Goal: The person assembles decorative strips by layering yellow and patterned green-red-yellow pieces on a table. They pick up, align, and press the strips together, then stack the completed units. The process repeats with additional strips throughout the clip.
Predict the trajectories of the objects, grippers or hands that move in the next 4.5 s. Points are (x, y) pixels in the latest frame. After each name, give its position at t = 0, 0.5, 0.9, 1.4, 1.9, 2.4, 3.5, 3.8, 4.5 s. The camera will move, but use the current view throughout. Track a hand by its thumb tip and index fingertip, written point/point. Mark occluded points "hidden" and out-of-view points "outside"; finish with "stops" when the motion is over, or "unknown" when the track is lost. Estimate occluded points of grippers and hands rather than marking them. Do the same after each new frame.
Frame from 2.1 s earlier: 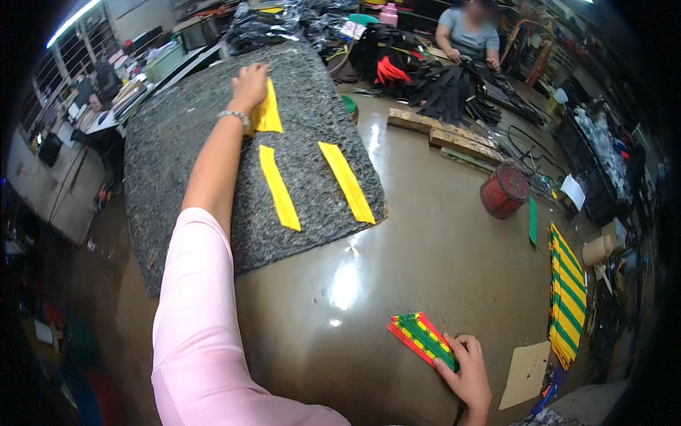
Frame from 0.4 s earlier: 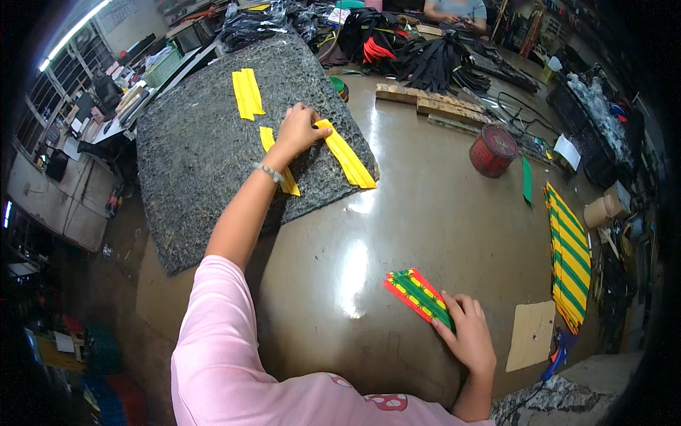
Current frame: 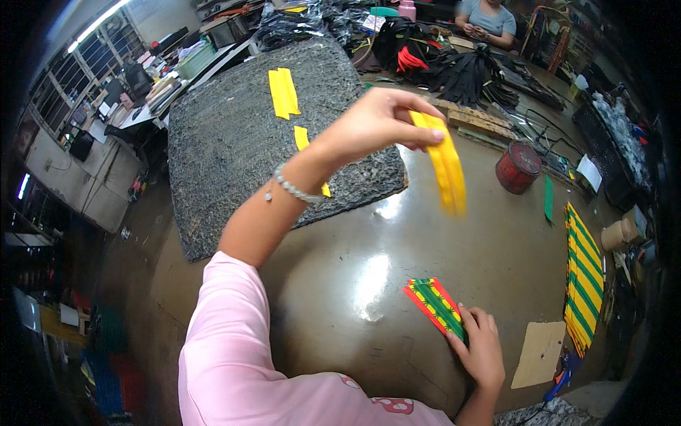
yellow strip: (446, 162) (435, 230) stops
bunch of yellow strips: (283, 93) (283, 93) (283, 93) (285, 95) (281, 87) (463, 171) (459, 232) stops
yellow strip: (306, 149) (306, 149) (306, 149) (306, 149) (306, 149) (306, 149) (315, 163) (310, 176) (316, 157)
left hand: (436, 138)/(437, 123) (318, 78)/(327, 69) (274, 73)/(272, 69) (284, 69)/(284, 64) (280, 56)/(277, 51) (412, 52)/(400, 47) (303, 131)/(298, 127) (294, 155)/(290, 149) (289, 135)/(286, 120)
right hand: (448, 337)/(462, 307) (453, 337)/(466, 309) (456, 333)/(467, 309) (458, 330)/(468, 309) (453, 327)/(465, 306) (447, 331)/(456, 306) (448, 336)/(458, 309) (456, 326)/(466, 299) (438, 313)/(442, 280)

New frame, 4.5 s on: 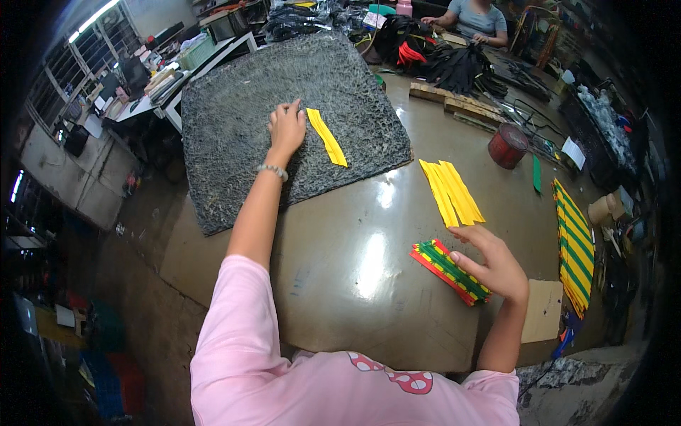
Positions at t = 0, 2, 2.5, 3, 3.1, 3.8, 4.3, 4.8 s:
yellow strip: (327, 137) (407, 173) (409, 183) (405, 197) (408, 200) (460, 213) (457, 212) (453, 208)
left hand: (302, 117)/(299, 104) (381, 161)/(384, 154) (383, 171)/(376, 147) (396, 174)/(388, 146) (401, 179)/(396, 151) (450, 227)/(450, 210) (451, 223)/(448, 214) (440, 213)/(440, 207)

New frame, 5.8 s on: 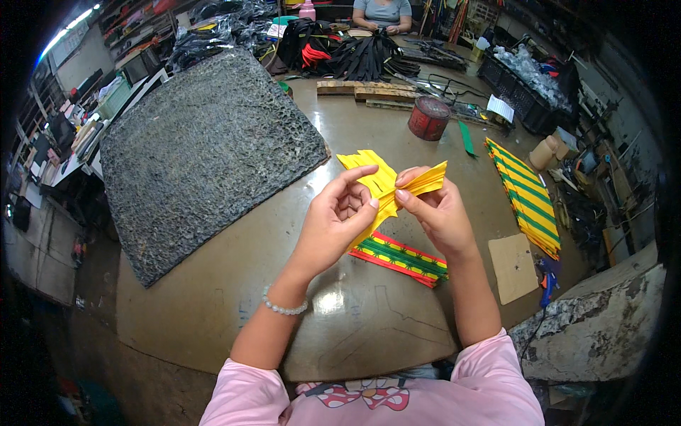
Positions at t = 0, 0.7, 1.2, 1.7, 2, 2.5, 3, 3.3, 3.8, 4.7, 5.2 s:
yellow strip: (392, 199) (395, 193) (398, 193) (396, 195) (389, 196) (391, 201) (388, 203) (390, 195) (431, 176) stops
left hand: (374, 202)/(382, 190) (378, 206)/(370, 201) (368, 207)/(363, 201) (373, 201)/(375, 197) (375, 203)/(372, 196) (376, 206)/(373, 198) (371, 208)/(372, 200) (360, 205)/(360, 198) (314, 175)/(313, 170) (353, 210)/(353, 203) (376, 219)/(378, 205)
right hand: (399, 197)/(396, 185) (386, 203)/(379, 193) (410, 178)/(404, 171) (409, 177)/(401, 170) (396, 188)/(389, 182) (388, 200)/(385, 192) (397, 192)/(393, 182) (411, 177)/(406, 169) (459, 165)/(474, 152) (383, 201)/(388, 195) (376, 200)/(377, 195)

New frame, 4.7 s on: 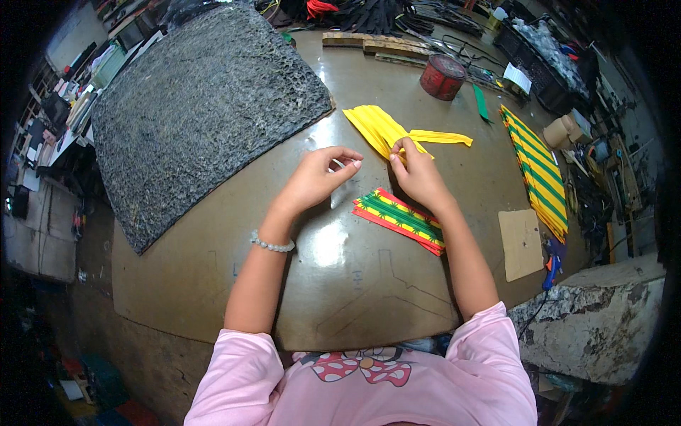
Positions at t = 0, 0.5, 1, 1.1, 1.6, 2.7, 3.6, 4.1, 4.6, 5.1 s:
yellow strip: (392, 134) (381, 137) (416, 126) (439, 108) (367, 254) (353, 256) stops
stack of red-yellow-green patterned strips: (405, 220) (405, 220) (405, 220) (405, 220) (405, 220) (399, 218) (402, 197) stops
red-yellow-green patterned strip: hidden hidden hidden hidden hidden hidden (515, 292) (381, 306) (364, 299) (359, 302)
left hand: (359, 167)/(358, 159) (382, 178)/(385, 162) (395, 170)/(387, 148) (395, 164)/(388, 143) (299, 206)/(339, 215) (369, 208)/(388, 196) (377, 221)/(378, 203) (379, 296)/(377, 291) (350, 282)/(348, 277) (350, 283)/(348, 277)
right hand: (391, 158)/(396, 152) (384, 157)/(385, 152) (429, 127)/(425, 121) (467, 125)/(459, 113) (398, 247)/(401, 242) (401, 206)/(401, 201) (527, 266)/(527, 256) (389, 292)/(386, 269) (365, 296)/(369, 290) (359, 293)/(363, 288)

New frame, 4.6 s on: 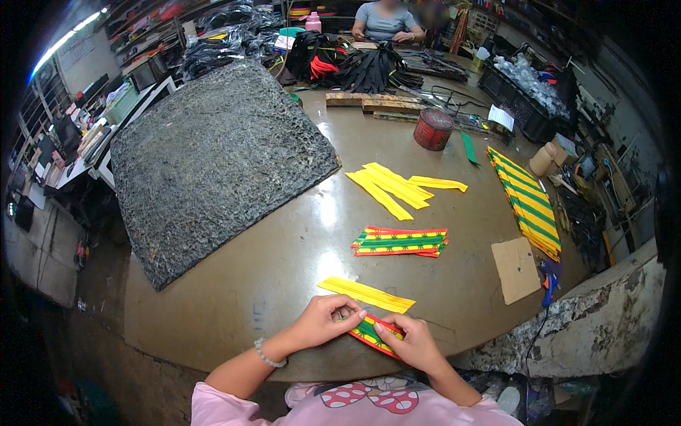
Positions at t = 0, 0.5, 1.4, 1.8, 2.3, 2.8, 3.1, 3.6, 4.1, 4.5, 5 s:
yellow strip: (367, 294) (367, 294) (367, 294) (367, 294) (367, 294) (367, 294) (367, 294) (367, 294) (364, 292) (376, 306) (376, 308)
red-yellow-green patterned strip: (375, 332) (370, 335) (370, 335) (373, 327) (362, 320) (355, 314) (351, 307) (356, 309) (376, 336) (373, 335) (364, 323)
left hand: (362, 318)/(360, 314) (362, 318)/(359, 314) (362, 318)/(356, 317) (362, 314)/(360, 312) (351, 305)/(349, 305) (342, 303)/(337, 308) (342, 297)/(336, 294) (345, 302)/(336, 300) (325, 281)/(325, 271) (348, 306)/(345, 294) (340, 307)/(342, 299)
right hand: (376, 329)/(379, 325) (371, 327)/(373, 323) (370, 327)/(372, 323) (372, 318)/(375, 313) (359, 312)/(360, 309) (348, 304)/(352, 301) (349, 301)/(352, 297) (350, 306)/(353, 299) (370, 324)/(373, 324) (364, 324)/(369, 323) (354, 308)/(363, 313)

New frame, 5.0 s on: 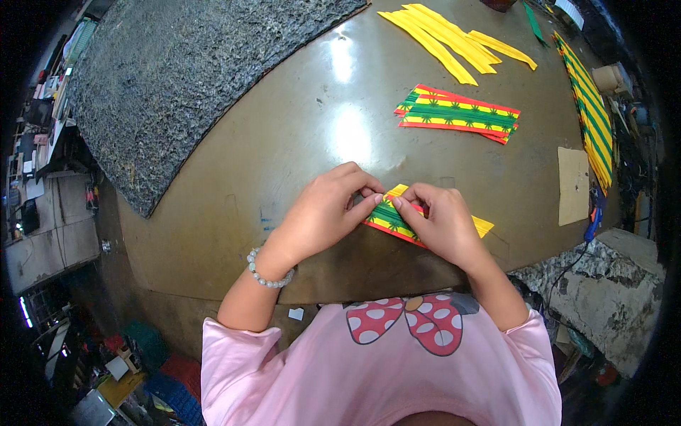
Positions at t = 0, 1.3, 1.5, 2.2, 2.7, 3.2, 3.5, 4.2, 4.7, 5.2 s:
yellow strip: (428, 208) (434, 199) (435, 197) (440, 199) (440, 198) (441, 198) (446, 202) stops
red-yellow-green patterned strip: (409, 224) (416, 223) (415, 221) (421, 222) (420, 223) (418, 219) (418, 219) (424, 221) (421, 220) (418, 221)
left hand: (377, 200)/(379, 188) (372, 213)/(391, 202) (372, 214)/(390, 202) (378, 231)/(401, 207) (376, 233)/(399, 205) (375, 234)/(406, 204) (386, 235)/(410, 204) (390, 244)/(420, 207) (408, 240)/(429, 211) (418, 244)/(449, 213)
right hand: (396, 202)/(405, 206) (425, 210)/(436, 216) (425, 208)/(437, 216) (424, 211)/(432, 214) (425, 212)/(435, 217) (423, 209)/(434, 215) (423, 208)/(440, 216) (450, 213)/(458, 219) (442, 213)/(456, 218) (465, 216)/(472, 222)

